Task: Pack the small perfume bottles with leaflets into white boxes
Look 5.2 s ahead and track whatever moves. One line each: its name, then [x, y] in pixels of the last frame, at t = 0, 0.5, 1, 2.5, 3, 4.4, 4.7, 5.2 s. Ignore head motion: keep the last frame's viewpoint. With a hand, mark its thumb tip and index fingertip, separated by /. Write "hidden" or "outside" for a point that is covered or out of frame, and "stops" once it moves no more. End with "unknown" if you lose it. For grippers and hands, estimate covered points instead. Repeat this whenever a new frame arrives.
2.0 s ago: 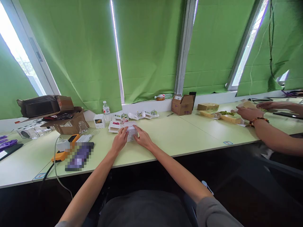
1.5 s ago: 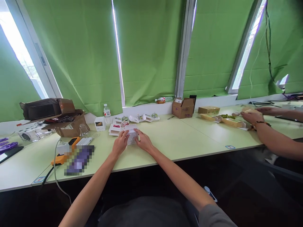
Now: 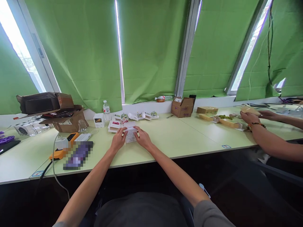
left hand: [127, 133]/[128, 129] [127, 132]/[123, 124] [127, 132]/[126, 127] stops
right hand: [135, 134]/[134, 127] [135, 134]/[137, 123] [136, 135]/[135, 125] [135, 135]/[134, 127] [134, 129]/[133, 128] stops

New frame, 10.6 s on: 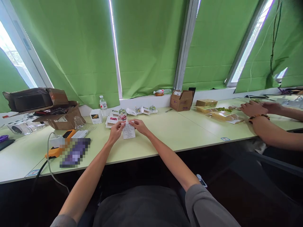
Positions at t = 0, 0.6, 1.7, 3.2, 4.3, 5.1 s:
right hand: [130, 123]/[128, 124] [131, 122]/[128, 123] [132, 120]/[129, 123] [132, 121]/[129, 123] [131, 123]/[129, 124] [130, 123]/[133, 127]

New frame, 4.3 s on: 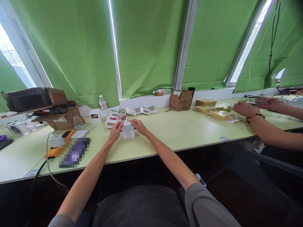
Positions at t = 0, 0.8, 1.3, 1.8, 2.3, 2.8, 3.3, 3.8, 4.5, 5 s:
left hand: [124, 124]/[125, 125] [124, 124]/[125, 125] [122, 124]/[125, 125] [122, 123]/[125, 126] [124, 125]/[128, 127] [128, 127]/[129, 123] [130, 130]/[128, 124] [131, 135]/[127, 126] [130, 134]/[126, 127] [128, 128]/[126, 120]
right hand: [131, 123]/[128, 124] [130, 123]/[133, 127] [132, 123]/[133, 126] [133, 121]/[135, 127] [133, 119]/[133, 127] [131, 122]/[132, 130] [130, 123]/[130, 131] [128, 132]/[130, 135] [130, 134]/[131, 135] [131, 130]/[130, 120]

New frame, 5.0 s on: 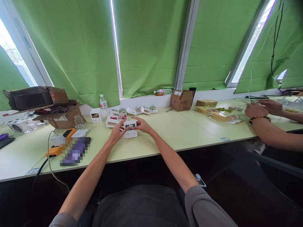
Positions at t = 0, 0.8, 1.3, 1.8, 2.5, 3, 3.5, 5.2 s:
small white perfume box: [131, 129] [131, 130] [131, 130] [131, 130] [131, 129] [131, 129] [129, 129] [94, 123]
left hand: [129, 128]/[127, 120] [127, 126]/[126, 123] [128, 127]/[127, 123] [129, 127]/[127, 124] [131, 133]/[129, 127] [131, 134]/[132, 129] [129, 134]/[128, 130] [118, 158]/[115, 147]
right hand: [132, 130]/[131, 119] [134, 125]/[132, 121] [133, 126]/[130, 122] [133, 122]/[133, 124] [133, 130]/[133, 128] [135, 132]/[135, 130] [132, 130]/[132, 126] [95, 121]/[95, 121]

